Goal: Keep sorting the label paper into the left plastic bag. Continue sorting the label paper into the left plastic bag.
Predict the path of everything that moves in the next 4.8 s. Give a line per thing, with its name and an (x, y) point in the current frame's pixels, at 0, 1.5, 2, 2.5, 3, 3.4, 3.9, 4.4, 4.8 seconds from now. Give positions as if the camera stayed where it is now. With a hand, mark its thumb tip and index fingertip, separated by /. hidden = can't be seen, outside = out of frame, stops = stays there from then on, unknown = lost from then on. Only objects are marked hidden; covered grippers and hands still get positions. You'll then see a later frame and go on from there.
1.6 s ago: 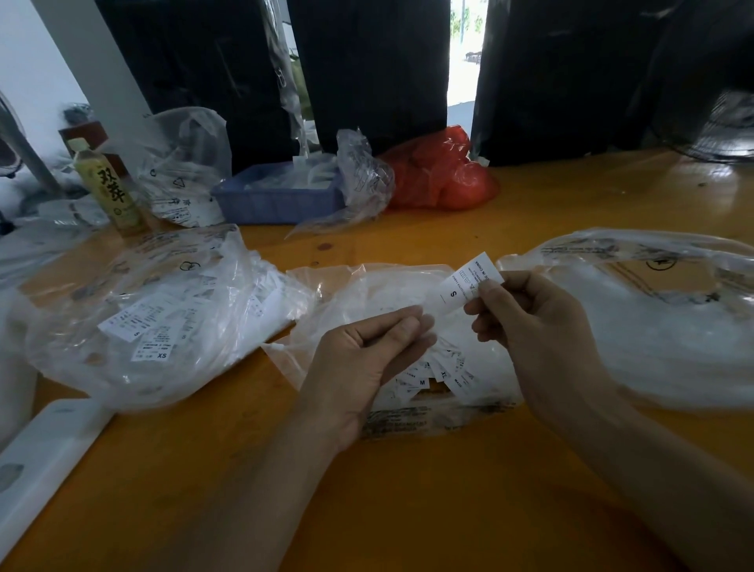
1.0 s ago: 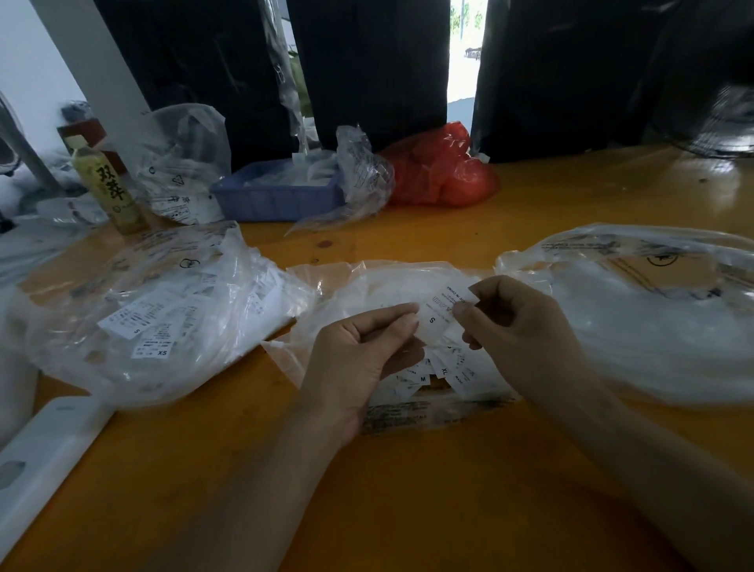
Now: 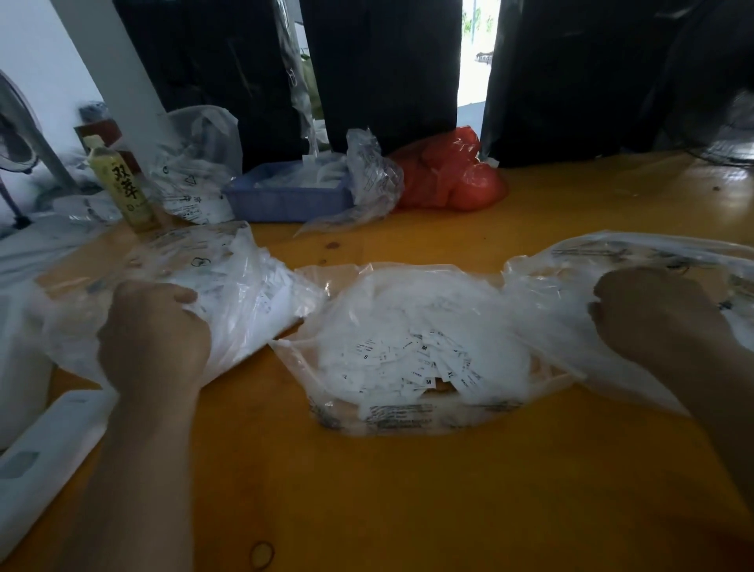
white printed label: hidden hidden hidden hidden (480, 305) (475, 303) (464, 308) (455, 314) (455, 323)
small clear plastic sleeve: hidden (436, 326) (402, 325) (415, 334) (417, 327) (422, 330) (429, 337) (423, 348) (419, 344)
left hand: (168, 319)/(187, 302) (421, 311)/(419, 317) (402, 310)/(406, 307) (419, 326)/(416, 317) (408, 324)/(411, 306) (408, 315)/(418, 313) (427, 320)/(437, 317) (427, 323)/(436, 324) (418, 319)/(429, 320)
right hand: (604, 302)/(607, 314) (453, 306)/(457, 316) (460, 333)/(450, 311) (461, 316)/(459, 324) (486, 290)/(492, 293) (475, 300)/(478, 289) (463, 303)/(467, 298) (464, 303)/(458, 299) (457, 316)/(462, 310)

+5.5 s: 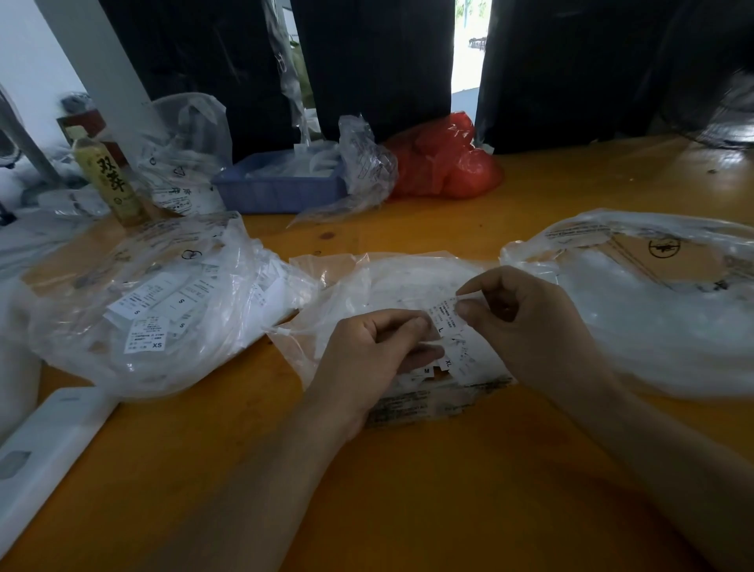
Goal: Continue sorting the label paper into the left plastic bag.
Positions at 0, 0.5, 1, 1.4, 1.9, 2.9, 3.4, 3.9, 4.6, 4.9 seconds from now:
white printed label: (450, 311) (448, 315) (466, 293) (456, 309) (454, 308) (435, 331) (420, 331) (322, 263) (234, 296) (197, 309)
small clear plastic sleeve: (424, 334) (422, 328) (429, 328) (425, 328) (427, 336) (422, 339) (416, 336) (320, 265) hidden hidden
left hand: (422, 320)/(432, 316) (417, 309)/(426, 309) (422, 314)/(434, 312) (417, 312)/(431, 309) (429, 314)/(437, 317) (427, 314)/(433, 308) (424, 308)/(426, 302) (309, 263)/(319, 230) (171, 289)/(154, 270) (175, 256)/(174, 253)
right hand: (456, 302)/(459, 296) (454, 305)/(458, 304) (467, 287)/(474, 283) (459, 301)/(464, 296) (457, 298)/(465, 293) (445, 312)/(452, 300) (439, 317)/(437, 312) (502, 263)/(505, 262) (590, 253)/(594, 271) (576, 226)/(574, 211)

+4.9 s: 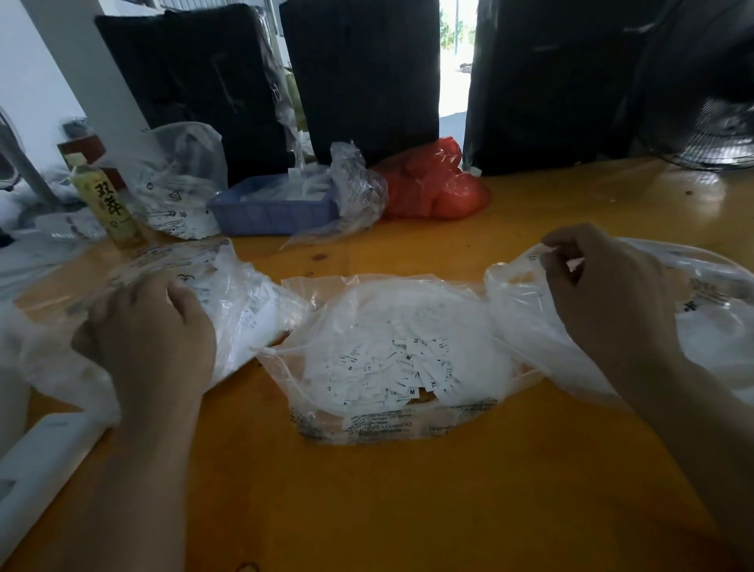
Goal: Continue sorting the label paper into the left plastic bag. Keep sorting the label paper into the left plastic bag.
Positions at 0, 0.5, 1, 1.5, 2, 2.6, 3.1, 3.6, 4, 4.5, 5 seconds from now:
white printed label: (187, 336) (127, 359) stops
white printed label: hidden hidden hidden hidden (453, 331) (441, 305) (434, 320) (424, 338) (431, 316) (435, 309) (430, 318)
small clear plastic sleeve: (536, 254) (428, 331) (387, 343) (382, 338) (388, 333) (397, 339) (407, 341) (403, 358) (407, 353) (404, 352) (407, 345)
left hand: (166, 282)/(166, 279) (428, 338)/(431, 325) (379, 332)/(392, 322) (379, 333)/(380, 317) (379, 327)/(383, 319) (392, 325)/(399, 324) (399, 328)/(411, 328) (410, 332)/(414, 327) stops
right hand: (551, 250)/(550, 235) (438, 315)/(438, 298) (433, 348)/(432, 311) (433, 342)/(436, 342) (439, 327)/(443, 329) (459, 302)/(461, 293) (449, 313)/(449, 308) (443, 323)/(437, 308) (460, 305)/(459, 295) (468, 296)/(469, 291) (459, 303)/(459, 298)

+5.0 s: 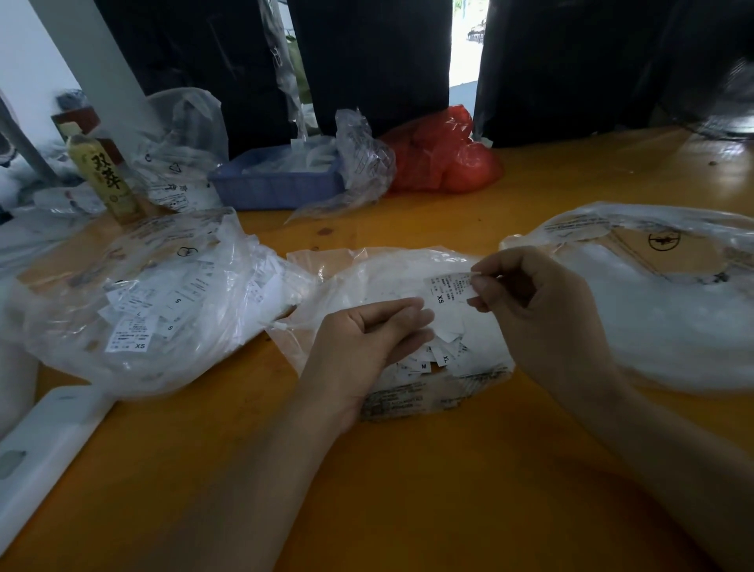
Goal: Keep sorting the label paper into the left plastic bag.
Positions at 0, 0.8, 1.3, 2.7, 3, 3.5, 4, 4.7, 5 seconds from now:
white printed label: (452, 287) (458, 282) (446, 311) hidden hidden (95, 327) stops
small clear plastic sleeve: hidden hidden hidden hidden hidden hidden (441, 298) (424, 309) (379, 310)
left hand: (421, 308)/(426, 299) (414, 308)/(425, 304) (418, 307)/(425, 299) (157, 294)/(170, 291) (163, 292)/(166, 266) (360, 277)/(382, 266) (439, 293)/(438, 280) (410, 291)/(412, 287) (375, 275)/(370, 283)
right hand: (476, 275)/(477, 270) (470, 281)/(475, 266) (459, 299)/(460, 290) (603, 289)/(594, 293) (606, 255)/(602, 272) (552, 256)/(577, 217) (435, 306)/(450, 259) (436, 303)/(437, 310) (459, 300)/(451, 294)

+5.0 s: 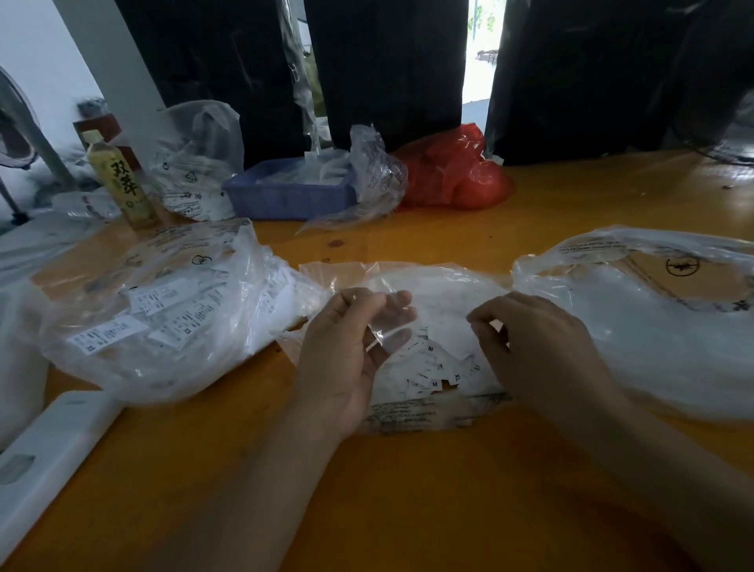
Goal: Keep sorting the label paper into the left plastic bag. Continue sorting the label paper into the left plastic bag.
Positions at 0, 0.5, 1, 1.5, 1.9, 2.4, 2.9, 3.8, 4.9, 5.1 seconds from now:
white printed label: hidden hidden (490, 292) (484, 303) (465, 318) (467, 321) (455, 346) (386, 287) (180, 314) (180, 314)
small clear plastic sleeve: (392, 327) (405, 322) (422, 326) (442, 337) (443, 337) (443, 339) (441, 355) (384, 287) hidden hidden
small clear plastic sleeve: hidden hidden hidden hidden hidden hidden hidden hidden (455, 316) (442, 326)
left hand: (389, 291)/(385, 300) (406, 309)/(408, 303) (413, 312)/(426, 311) (442, 330)/(445, 318) (449, 341)/(450, 331) (452, 343)/(442, 327) (441, 344)/(438, 327) (369, 291)/(379, 264) (464, 310)/(441, 284) (454, 332)/(450, 320)
right hand: (471, 319)/(463, 312) (458, 326)/(458, 334) (494, 287)/(485, 298) (476, 307)/(477, 294) (467, 313)/(463, 307) (466, 316)/(465, 312) (460, 329)/(442, 313) (496, 291)/(505, 287) (471, 311)/(456, 312) (458, 319)/(447, 314)

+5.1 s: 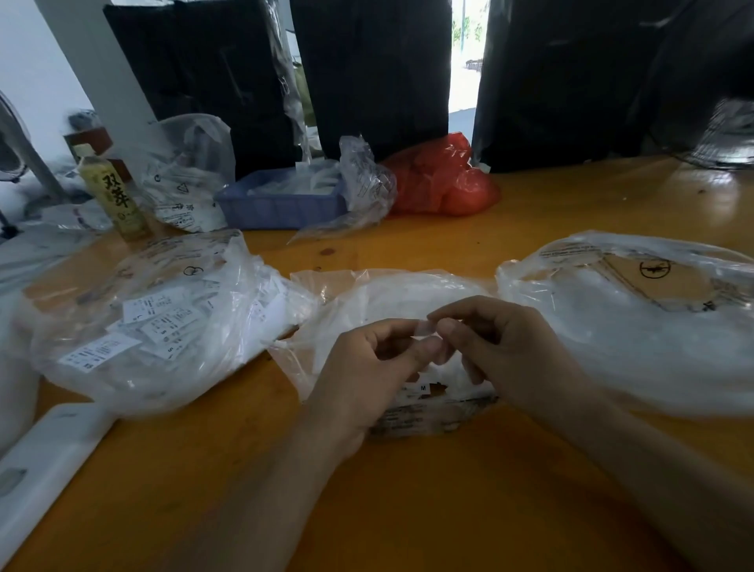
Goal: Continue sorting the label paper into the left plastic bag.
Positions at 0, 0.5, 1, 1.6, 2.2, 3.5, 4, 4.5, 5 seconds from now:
white printed label: hidden hidden hidden (461, 302) (455, 311) (425, 347) (367, 290) (222, 321) (80, 351)
small clear plastic sleeve: (428, 330) (422, 343) (401, 330) (403, 330) (417, 325) (420, 351) (367, 290) (222, 321) (80, 351)
left hand: (439, 336)/(436, 325) (434, 334)/(424, 320) (397, 314)/(400, 311) (400, 319)/(404, 315) (415, 332)/(417, 318) (417, 324)/(422, 315) (344, 297)/(353, 266) (178, 318)/(183, 308) (319, 278)/(332, 269)
right hand: (443, 323)/(432, 318) (437, 331)/(437, 337) (451, 319)/(451, 330) (470, 304)/(472, 296) (467, 308)/(466, 301) (440, 332)/(436, 322) (489, 290)/(488, 285) (586, 299)/(578, 309) (563, 275)/(573, 289)

